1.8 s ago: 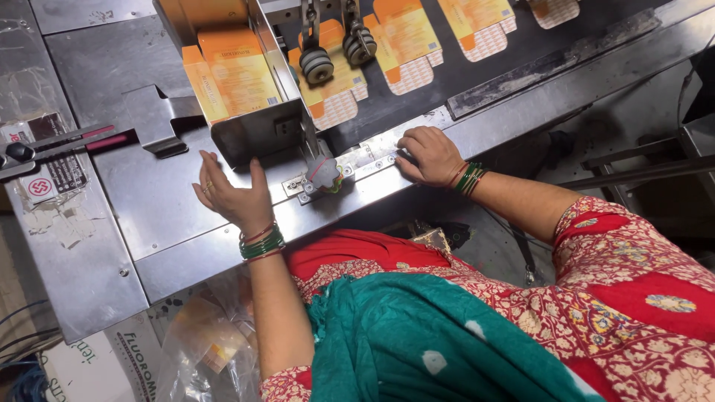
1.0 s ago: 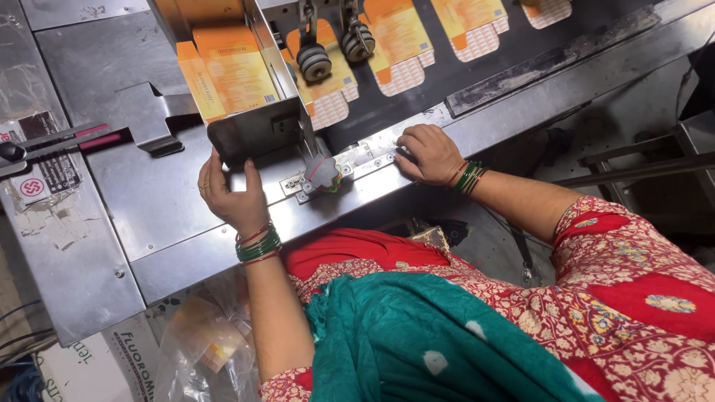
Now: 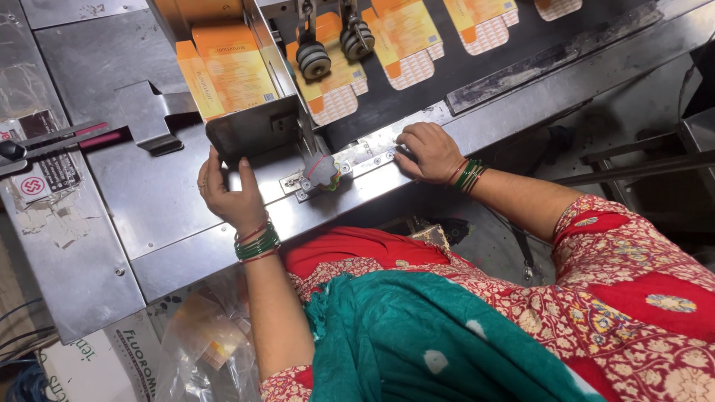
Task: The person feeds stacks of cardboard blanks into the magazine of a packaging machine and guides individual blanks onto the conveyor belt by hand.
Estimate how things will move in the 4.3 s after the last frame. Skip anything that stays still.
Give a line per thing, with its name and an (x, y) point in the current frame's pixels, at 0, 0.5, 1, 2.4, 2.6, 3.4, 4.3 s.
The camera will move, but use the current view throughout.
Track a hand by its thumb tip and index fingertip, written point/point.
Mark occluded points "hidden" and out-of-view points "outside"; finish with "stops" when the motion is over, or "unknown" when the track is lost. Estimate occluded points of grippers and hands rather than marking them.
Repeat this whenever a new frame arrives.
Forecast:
left hand: (245, 163)/(215, 146) (256, 159)/(214, 143) (252, 160)/(214, 144) (259, 153)/(200, 143) (261, 155)/(201, 142) (249, 155)/(187, 150) (252, 160)/(196, 145)

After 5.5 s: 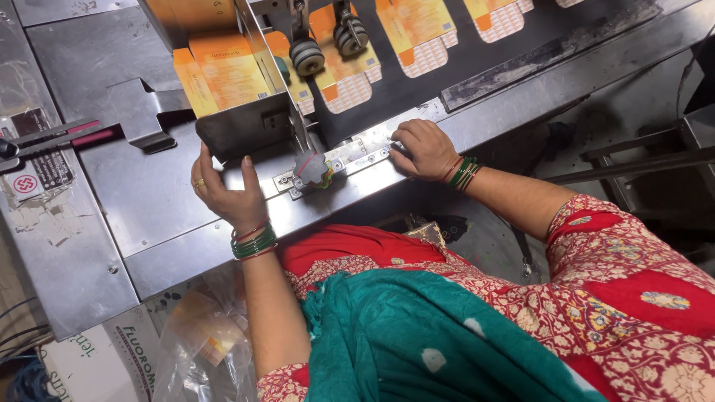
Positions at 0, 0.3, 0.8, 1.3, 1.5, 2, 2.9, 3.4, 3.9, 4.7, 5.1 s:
left hand: (248, 161)/(203, 145) (251, 151)/(188, 146) (255, 158)/(198, 143) (263, 153)/(187, 145) (267, 154)/(189, 143) (261, 158)/(199, 147) (256, 160)/(194, 152) (178, 339)/(145, 354) outside (288, 343)/(285, 340) (304, 336)/(311, 337)
right hand: (392, 153)/(396, 138) (392, 153)/(396, 138) (392, 153)/(395, 138) (392, 153)/(395, 138) (392, 153)/(394, 138) (392, 154)/(395, 138) (392, 152)/(394, 137) (363, 242)/(358, 236) (209, 318)/(152, 308) (317, 326)/(252, 318) (343, 292)/(298, 255)

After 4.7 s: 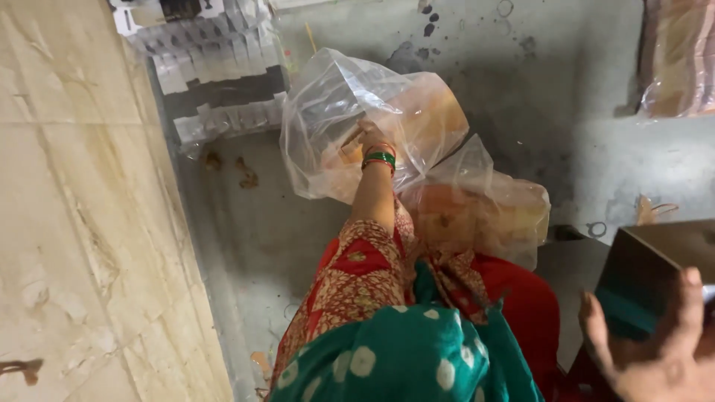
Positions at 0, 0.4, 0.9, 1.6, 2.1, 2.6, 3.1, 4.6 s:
stack of orange cardboard blanks: (349, 154) (361, 146) (339, 122) (517, 262) (547, 304) (589, 362) (568, 206) (669, 351)
left hand: (386, 127)/(385, 122) (380, 140)/(373, 144) (344, 139)/(319, 123) (451, 196)/(488, 190) (507, 204)/(526, 205) (566, 259)/(561, 251) (511, 150)/(513, 129) (613, 301)/(649, 256)
right hand: (594, 304)/(699, 281) (604, 323)/(700, 306) (591, 300)/(681, 277) (536, 226)/(521, 211) (584, 290)/(568, 292) (659, 375)/(656, 356) (611, 367)/(601, 350) (594, 347)/(625, 333)

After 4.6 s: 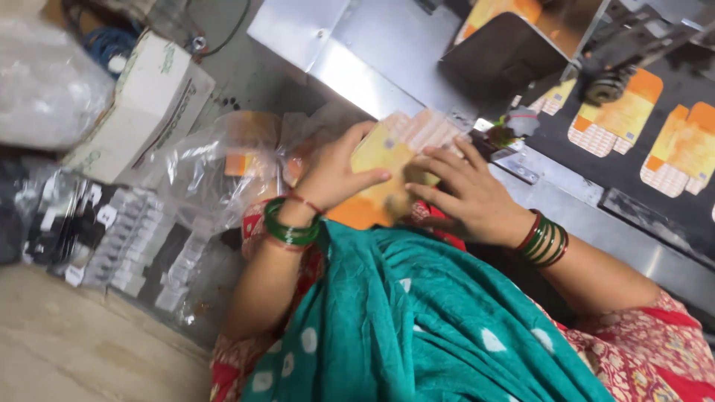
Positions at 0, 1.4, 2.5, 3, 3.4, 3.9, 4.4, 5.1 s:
stack of orange cardboard blanks: (385, 173) (493, 37) outside outside outside outside stops
left hand: (393, 174)/(387, 132) (461, 96)/(447, 58) (527, 1)/outside outside (509, 0)/(485, 2) (530, 7)/outside (481, 13)/(477, 7) (493, 39)/(489, 2)
right hand: (426, 210)/(414, 186) (584, 158)/(610, 120) (567, 192)/(591, 183) (565, 190)/(588, 181) (565, 187)/(589, 179) (567, 189)/(592, 181) (563, 188)/(587, 180) (556, 185)/(574, 179)

